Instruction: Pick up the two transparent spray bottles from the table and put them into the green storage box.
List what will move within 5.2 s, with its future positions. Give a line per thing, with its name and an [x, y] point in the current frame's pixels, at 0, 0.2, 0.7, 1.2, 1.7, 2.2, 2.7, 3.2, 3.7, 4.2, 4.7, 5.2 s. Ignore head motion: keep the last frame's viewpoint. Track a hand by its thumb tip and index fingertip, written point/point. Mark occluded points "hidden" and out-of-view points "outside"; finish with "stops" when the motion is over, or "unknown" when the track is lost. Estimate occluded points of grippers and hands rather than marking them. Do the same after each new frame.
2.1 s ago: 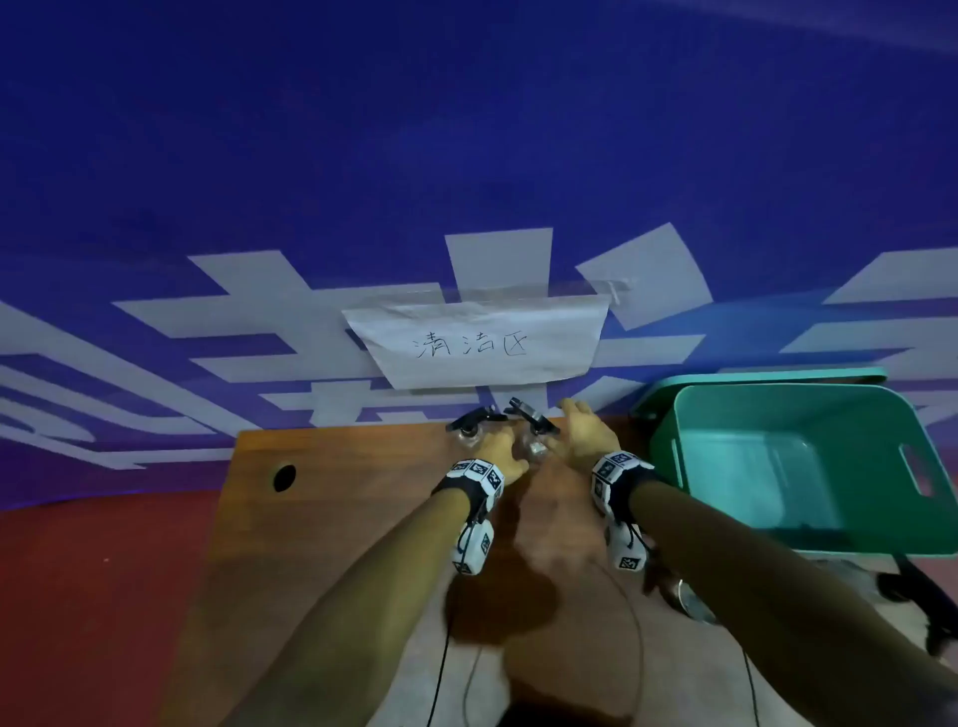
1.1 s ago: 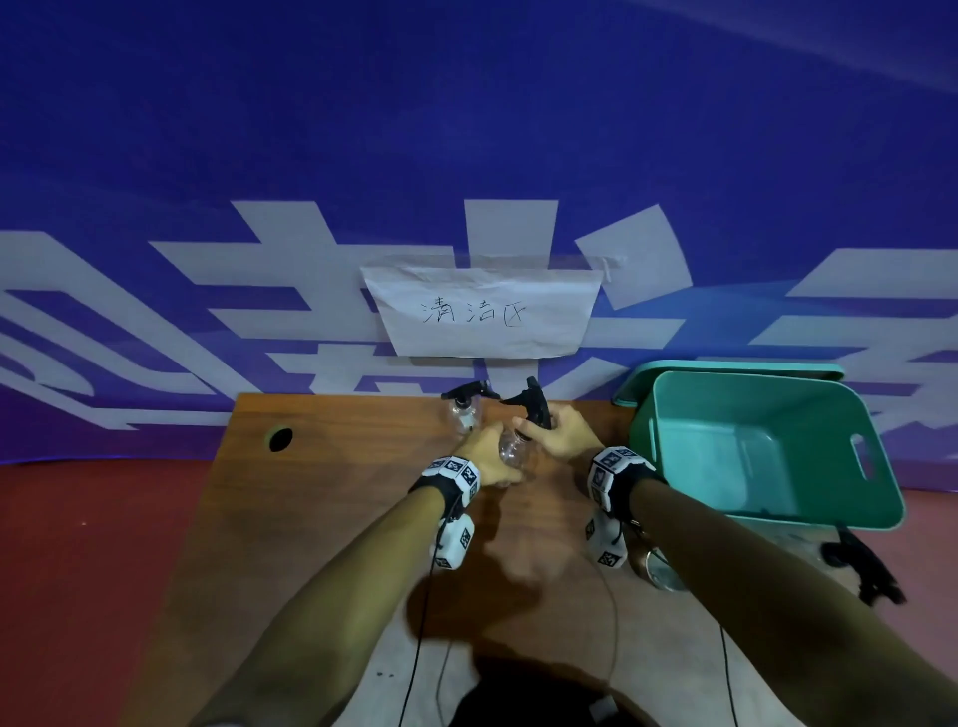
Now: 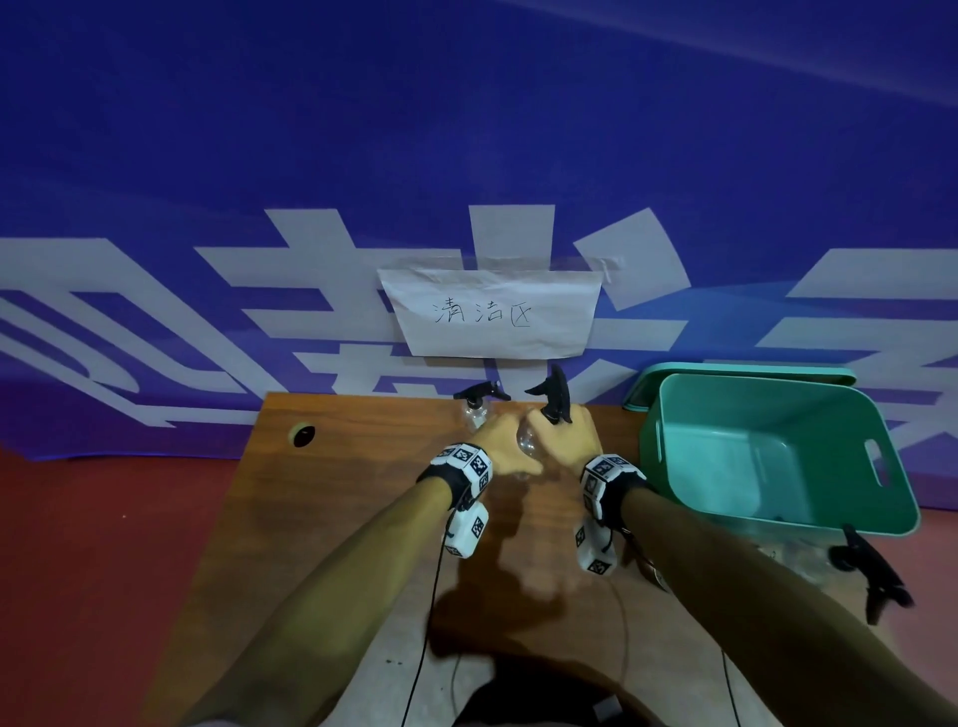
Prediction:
small clear spray bottle with black trigger: [537, 424] [536, 423] [537, 426] [537, 423] [539, 439] [567, 491] [572, 495] stops
small clear spray bottle with black trigger: [477, 408] [477, 408] [477, 408] [477, 408] [477, 408] [477, 408] [477, 408] [481, 408] [485, 410] [510, 421] [507, 411] [520, 405]
left hand: [535, 474]/[533, 434] [539, 475]/[536, 430] [539, 479]/[533, 413] [542, 476]/[532, 420] [548, 485]/[517, 423] [552, 477]/[558, 457] [555, 488]/[565, 463] [479, 430]/[473, 402] [475, 405]/[470, 405] [501, 405]/[497, 413] [523, 458]/[489, 405] [522, 456]/[501, 419]
right hand: [534, 415]/[550, 436] [532, 418]/[544, 438] [534, 411]/[548, 446] [535, 416]/[542, 440] [542, 433]/[547, 428] [574, 489]/[577, 481] [583, 499]/[579, 484] [532, 433]/[543, 408] [525, 432]/[529, 415] [504, 432]/[515, 404] [508, 416]/[514, 409] [523, 395]/[536, 419]

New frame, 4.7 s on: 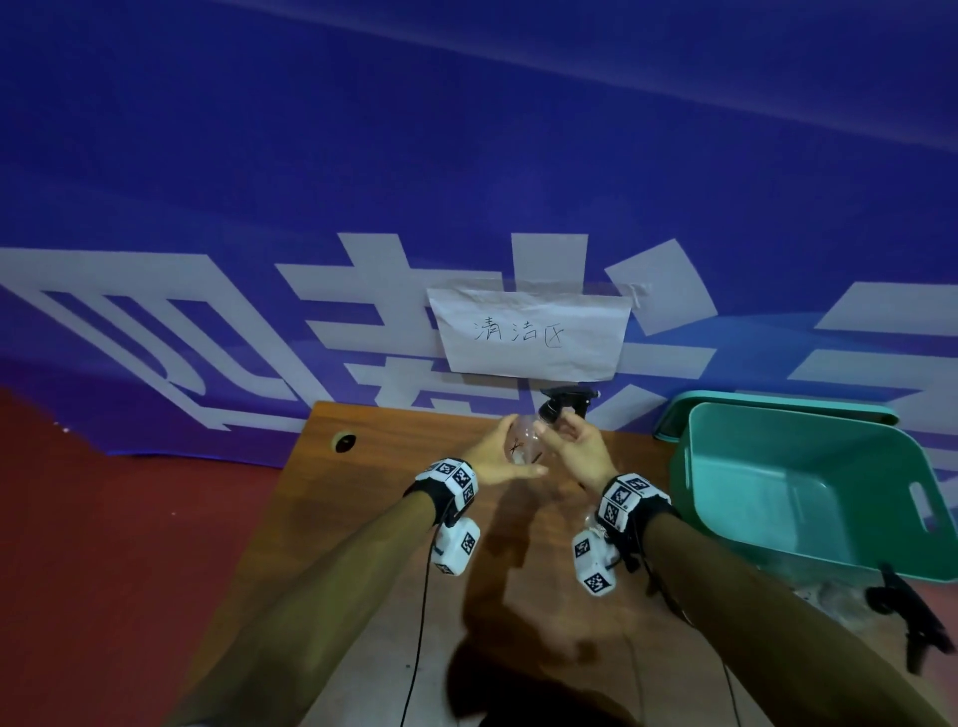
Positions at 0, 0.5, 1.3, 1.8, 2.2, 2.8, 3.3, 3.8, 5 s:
small clear spray bottle with black trigger: [593, 520] [593, 520] [593, 520] [593, 520] [593, 520] [602, 523] [573, 512] [576, 513] [731, 463]
small clear spray bottle with black trigger: [537, 429] [552, 424] [564, 437] [563, 433] [594, 435] [659, 448] [623, 507] [616, 528] [778, 482]
left hand: [550, 470]/[520, 420] [549, 468]/[530, 432] [558, 481]/[541, 442] [560, 471]/[543, 433] [574, 488]/[566, 433] [602, 523]/[607, 491] [550, 506]/[552, 494] [568, 509]/[562, 494] [734, 444]/[724, 432]
right hand: [538, 429]/[544, 424] [553, 408]/[564, 433] [568, 410]/[577, 443] [575, 409]/[570, 436] [605, 413]/[604, 434] [659, 442]/[669, 447] [627, 505]/[628, 491] [616, 529]/[622, 527] [779, 449]/[791, 460]

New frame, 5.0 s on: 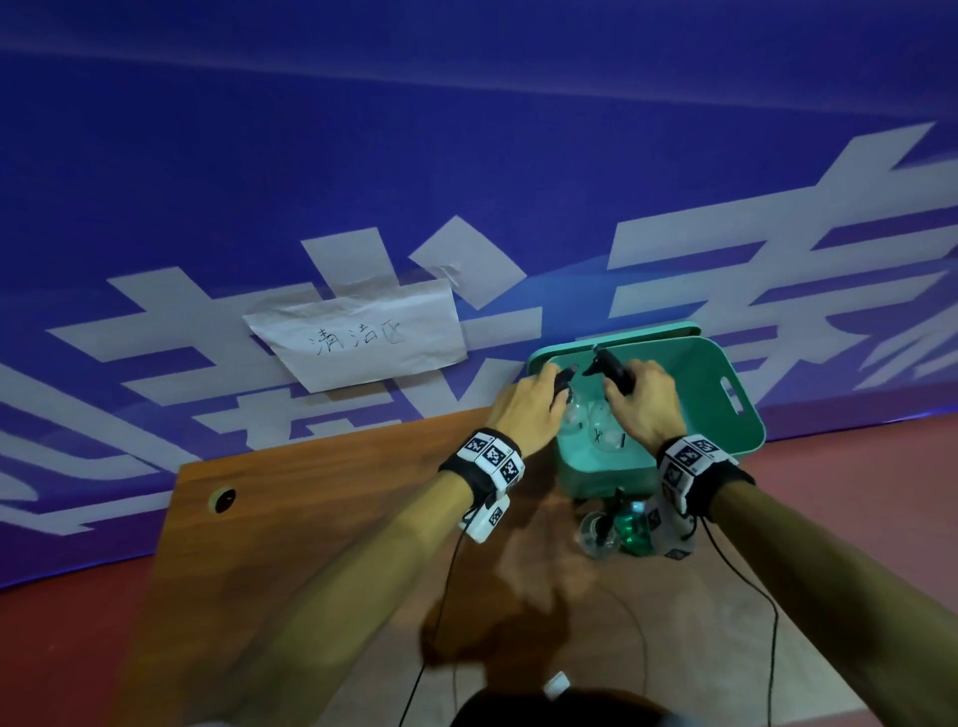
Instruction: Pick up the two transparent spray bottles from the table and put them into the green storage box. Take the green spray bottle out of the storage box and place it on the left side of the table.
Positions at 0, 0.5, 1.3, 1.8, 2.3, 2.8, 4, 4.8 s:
small clear spray bottle with black trigger: [569, 405] [616, 437] [609, 450] [609, 452] stops
small clear spray bottle with black trigger: [608, 409] [642, 447] [627, 459] [621, 461] [630, 443] [626, 429] [637, 428] [637, 428]
left hand: [565, 387]/[556, 379] [607, 421]/[604, 414] [600, 446]/[594, 440] [597, 450]/[592, 442] [599, 439]/[600, 414] [603, 481]/[599, 464] [604, 534]/[587, 536] [593, 548]/[579, 541]
right hand: [607, 380]/[619, 387] [651, 436]/[651, 432] [648, 445]/[656, 438] [642, 447]/[650, 440] [642, 420]/[658, 418] [652, 424]/[669, 428] [656, 508]/[654, 504] [639, 541]/[648, 533]

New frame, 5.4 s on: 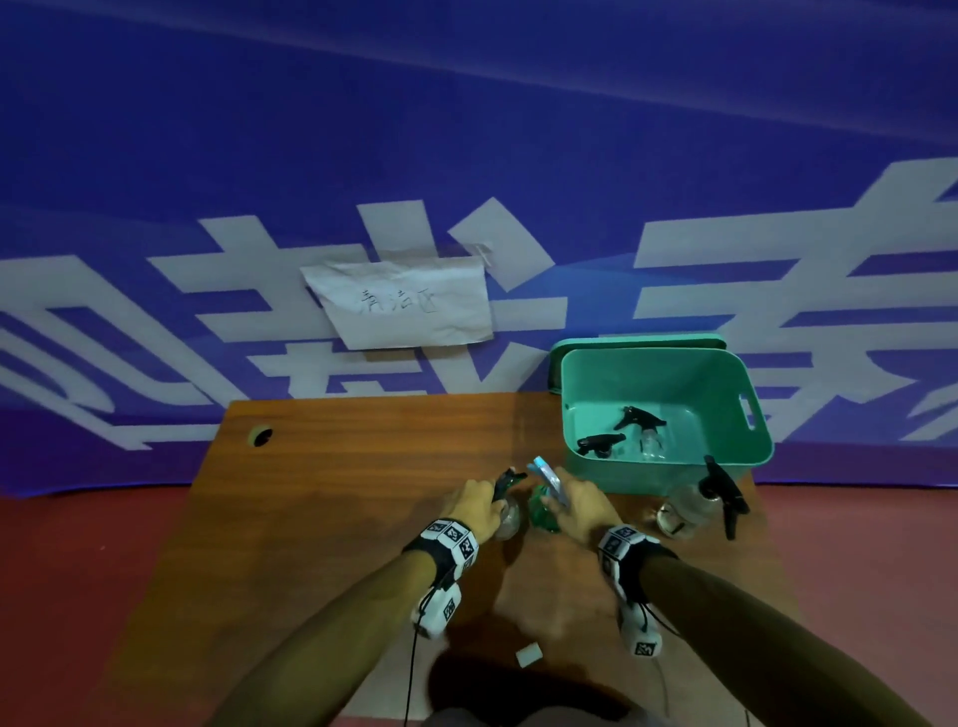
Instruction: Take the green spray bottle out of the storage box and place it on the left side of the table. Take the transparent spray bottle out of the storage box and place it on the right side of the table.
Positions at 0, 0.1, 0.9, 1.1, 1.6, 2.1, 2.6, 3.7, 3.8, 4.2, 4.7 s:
round clear spray bottle with dark trigger: [506, 508] [484, 495] [379, 426] [388, 417] [394, 403] [398, 399] [393, 398] [391, 410] stops
green spray bottle with blue nozzle: [546, 501] [525, 484] [444, 412] [439, 413] [427, 403] stops
left hand: [502, 500]/[491, 504] [477, 485]/[467, 490] [366, 408]/[357, 414] [369, 399]/[362, 405] [373, 384]/[373, 385] [384, 384]/[378, 386] [382, 384]/[377, 388] [466, 398]/[458, 393] [503, 406]/[496, 401] [656, 464]/[659, 443] [694, 499]/[703, 471]
right hand: [543, 496]/[549, 472] [521, 479]/[524, 459] [431, 399]/[436, 388] [424, 397]/[431, 389] [413, 383]/[420, 380] [412, 384]/[423, 382] [411, 387]/[425, 384] [506, 409]/[520, 394] [539, 413]/[552, 398] [698, 455]/[714, 445] [713, 498]/[736, 497]

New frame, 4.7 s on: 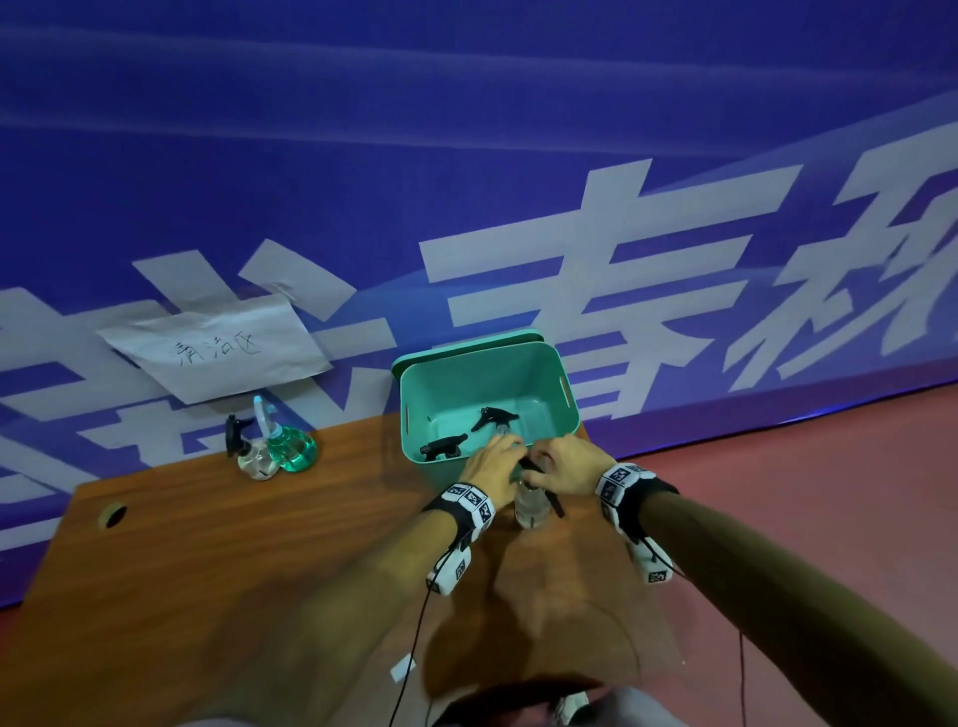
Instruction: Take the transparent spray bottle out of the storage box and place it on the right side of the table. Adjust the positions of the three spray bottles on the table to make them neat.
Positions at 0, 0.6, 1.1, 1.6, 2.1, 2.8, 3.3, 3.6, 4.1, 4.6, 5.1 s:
tall clear spray bottle with black trigger: [531, 498] [519, 503] [416, 486] [335, 451] [334, 438] [314, 424] [314, 425] [315, 427] [321, 421] stops
left hand: [516, 479]/[524, 452] [503, 494]/[497, 479] [436, 511]/[417, 485] [337, 470]/[321, 446] [318, 445]/[317, 438] [307, 421]/[311, 423] [298, 416]/[293, 424] [300, 430]/[309, 423] [243, 457]/[242, 453] [235, 454]/[227, 445] [244, 484]/[252, 458]
right hand: [523, 475]/[543, 469] [507, 475]/[532, 472] [384, 436]/[411, 446] [292, 404]/[312, 419] [300, 393]/[314, 406] [281, 392]/[299, 391] [284, 392]/[301, 396] [284, 391]/[301, 400] [313, 456]/[323, 469] [240, 461]/[238, 457] [242, 462]/[242, 436]

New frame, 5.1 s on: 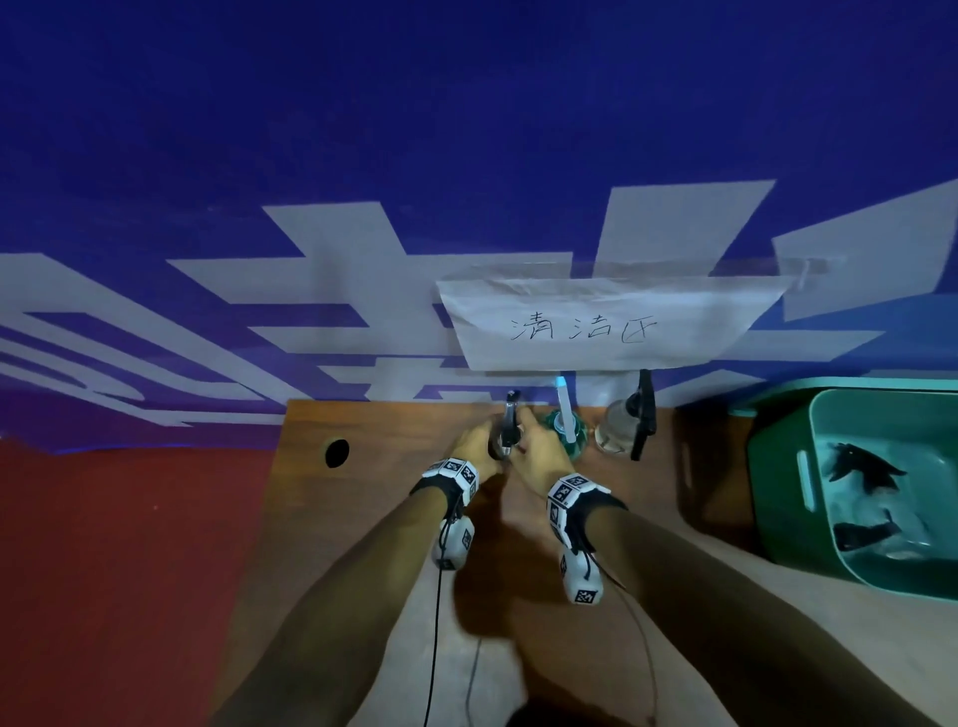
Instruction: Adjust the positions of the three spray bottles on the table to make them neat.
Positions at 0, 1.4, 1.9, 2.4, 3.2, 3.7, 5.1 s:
green spray bottle with blue nozzle: [566, 429] [566, 429] [566, 429] [556, 431] [560, 439] [561, 439] [563, 452]
right hand: [517, 452]/[512, 411] [513, 458]/[520, 455] [569, 469]/[575, 451] [552, 437]/[552, 413] [573, 441]/[566, 423] [560, 445]/[560, 428] [600, 472]/[609, 446]

